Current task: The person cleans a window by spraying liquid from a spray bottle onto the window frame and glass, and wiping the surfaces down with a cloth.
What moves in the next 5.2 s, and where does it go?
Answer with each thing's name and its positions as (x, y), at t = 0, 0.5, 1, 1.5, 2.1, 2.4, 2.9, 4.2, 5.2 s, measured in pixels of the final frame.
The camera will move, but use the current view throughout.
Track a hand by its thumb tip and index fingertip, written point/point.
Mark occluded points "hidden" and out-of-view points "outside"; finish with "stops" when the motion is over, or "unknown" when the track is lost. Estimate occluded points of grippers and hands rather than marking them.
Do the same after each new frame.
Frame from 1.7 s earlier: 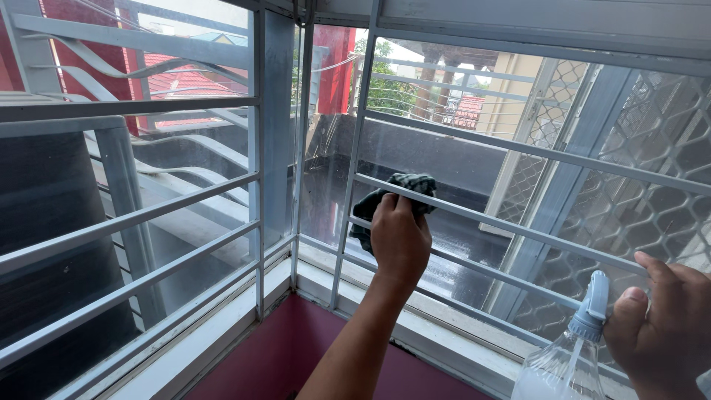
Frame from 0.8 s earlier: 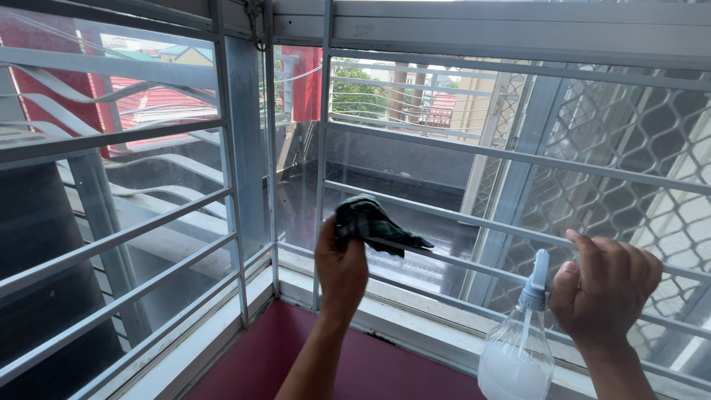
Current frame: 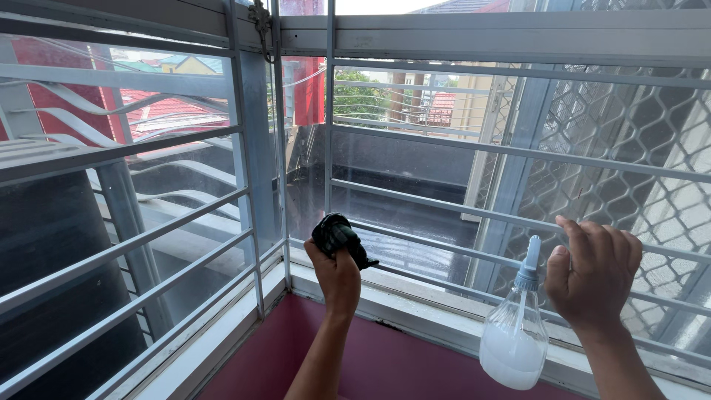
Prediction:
dark green checked cloth: (340, 240) (348, 236) (350, 231) (349, 226) (403, 245) (401, 244) (344, 233) (351, 234) (351, 234)
left hand: (342, 237)/(333, 232) (356, 245)/(344, 234) (369, 246)/(344, 224) (365, 240)/(345, 220) (416, 256)/(402, 242) (411, 255)/(401, 243) (356, 240)/(347, 232) (366, 245)/(351, 228) (341, 249)/(351, 234)
right hand: (562, 248)/(563, 223) (466, 277)/(463, 249) (435, 256)/(438, 238) (440, 253)/(444, 239) (504, 278)/(494, 256) (591, 308)/(582, 296) (493, 293)/(504, 284) (418, 283)/(435, 237) (356, 274)/(358, 242)

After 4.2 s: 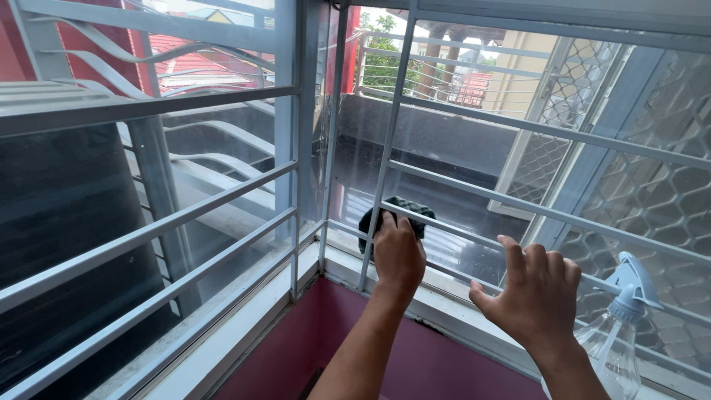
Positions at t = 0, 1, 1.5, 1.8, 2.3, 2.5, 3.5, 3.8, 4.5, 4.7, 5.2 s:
dark green checked cloth: (397, 222) (399, 223) (370, 210) (356, 207) (350, 200) (337, 196) (371, 212) (343, 191) (373, 204) (375, 213) (393, 223)
left hand: (412, 236)/(396, 215) (389, 240)/(399, 223) (359, 216)/(359, 201) (362, 224)/(363, 212) (349, 211)/(345, 205) (349, 211)/(335, 198) (370, 184)/(383, 198) (348, 179)/(338, 181) (363, 191)/(376, 199) (359, 187)/(371, 213) (361, 176)/(389, 201)
right hand: (476, 289)/(504, 239) (401, 269)/(405, 232) (372, 242)/(376, 225) (377, 236)/(368, 212) (470, 275)/(449, 239) (492, 285)/(469, 246) (546, 316)/(513, 275) (537, 313)/(507, 278) (522, 317)/(495, 280) (527, 315)/(502, 278) (385, 271)/(387, 238)

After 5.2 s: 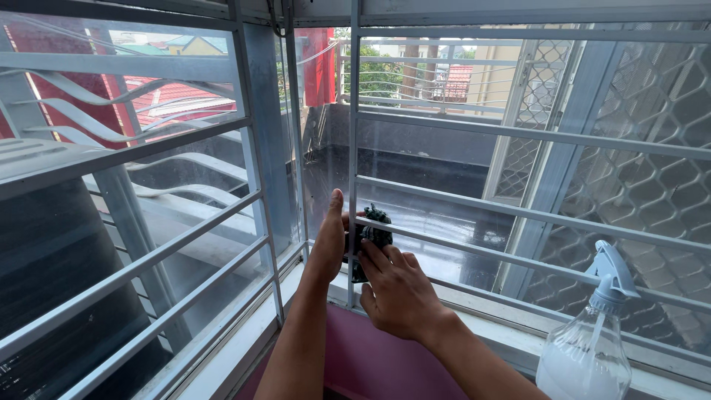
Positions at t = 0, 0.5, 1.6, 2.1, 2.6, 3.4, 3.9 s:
dark green checked cloth: (370, 237) (386, 239) (425, 247) (387, 233) (420, 250) (500, 276) (424, 260)
left hand: (333, 194)/(367, 214) (356, 256)/(363, 245) (433, 252)/(419, 238) (393, 241)/(382, 234) (427, 251)/(413, 241) (497, 278)/(486, 271) (420, 256)/(412, 257)
right hand: (366, 288)/(365, 253) (371, 282)/(387, 246) (664, 314)/(658, 283) outside outside outside outside

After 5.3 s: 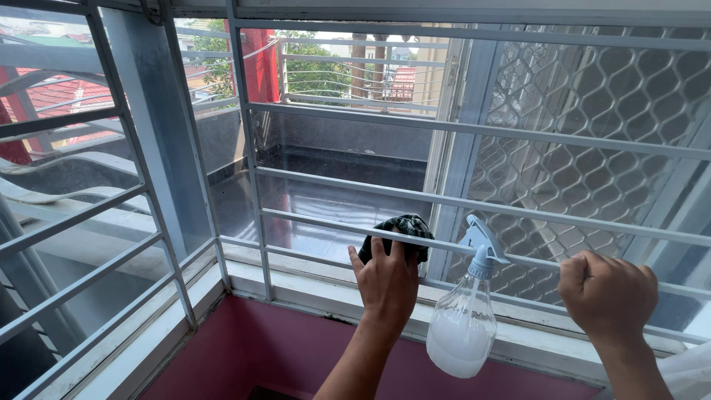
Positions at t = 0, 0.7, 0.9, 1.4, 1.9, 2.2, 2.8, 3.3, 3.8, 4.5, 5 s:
dark green checked cloth: (400, 239) (312, 222) (294, 219) (318, 225) (407, 243) (421, 248) (331, 233) (303, 218) (378, 216) (405, 216) (309, 206)
left hand: (412, 251)/(394, 227) (319, 228)/(303, 218) (307, 230)/(287, 219) (338, 234)/(314, 218) (431, 255)/(414, 238) (437, 259)/(424, 234) (340, 232)/(325, 229) (330, 225)/(302, 195) (409, 249)/(402, 201) (426, 255)/(445, 214) (341, 222)/(321, 187)
right hand: (580, 258)/(579, 274) (585, 259)/(582, 276) (587, 262)/(587, 286) (552, 281)/(586, 250) (556, 280)/(582, 249) (558, 278)/(581, 254) (562, 280)/(585, 256) (559, 279)/(581, 255) (560, 278)/(580, 254) (564, 282)/(581, 254) (563, 283)/(580, 256)

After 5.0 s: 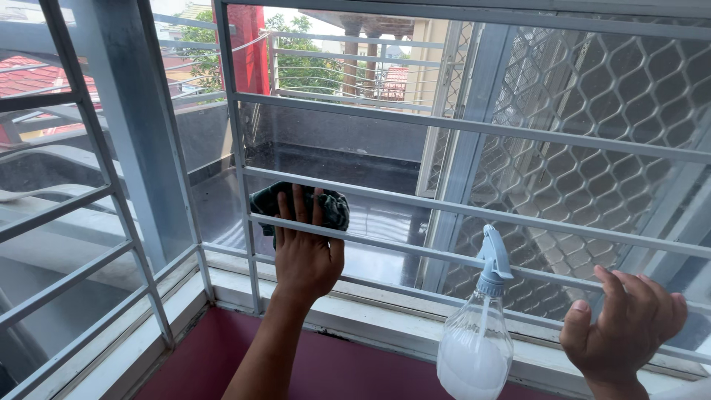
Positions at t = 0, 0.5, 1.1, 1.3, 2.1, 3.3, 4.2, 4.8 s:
dark green checked cloth: (301, 211) (317, 233) (396, 244) (398, 246) (402, 263) (322, 227) (397, 244) (296, 219)
left hand: (336, 229)/(314, 190) (357, 246)/(320, 214) (442, 274)/(409, 230) (423, 278)/(414, 235) (419, 295)/(416, 256) (353, 241)/(316, 222) (417, 268)/(397, 234) (320, 241)/(293, 214)

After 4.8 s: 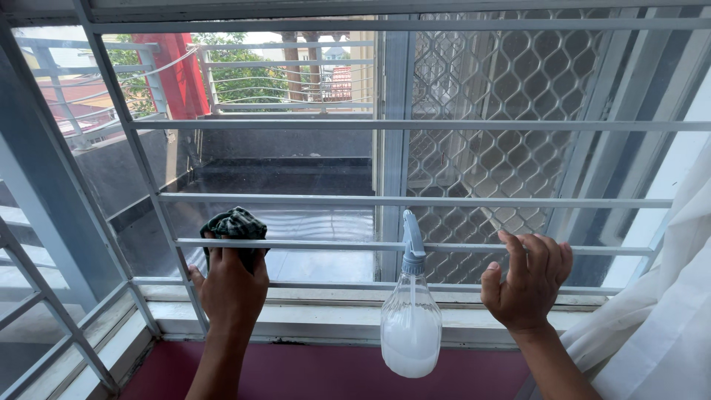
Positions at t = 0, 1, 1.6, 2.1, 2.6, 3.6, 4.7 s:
dark green checked cloth: (234, 236) (326, 310) (517, 312) (469, 278) (455, 276) (451, 255) (562, 262)
left hand: (263, 253)/(231, 232) (326, 323)/(317, 296) (475, 355)/(471, 294) (344, 248)/(340, 234) (347, 253)/(340, 236) stops
right hand: (496, 263)/(503, 234) (495, 285)/(510, 243) (520, 326)/(540, 282) (477, 291)/(484, 267) (468, 262)/(474, 257) (424, 291)/(426, 262) (535, 279)/(560, 246)

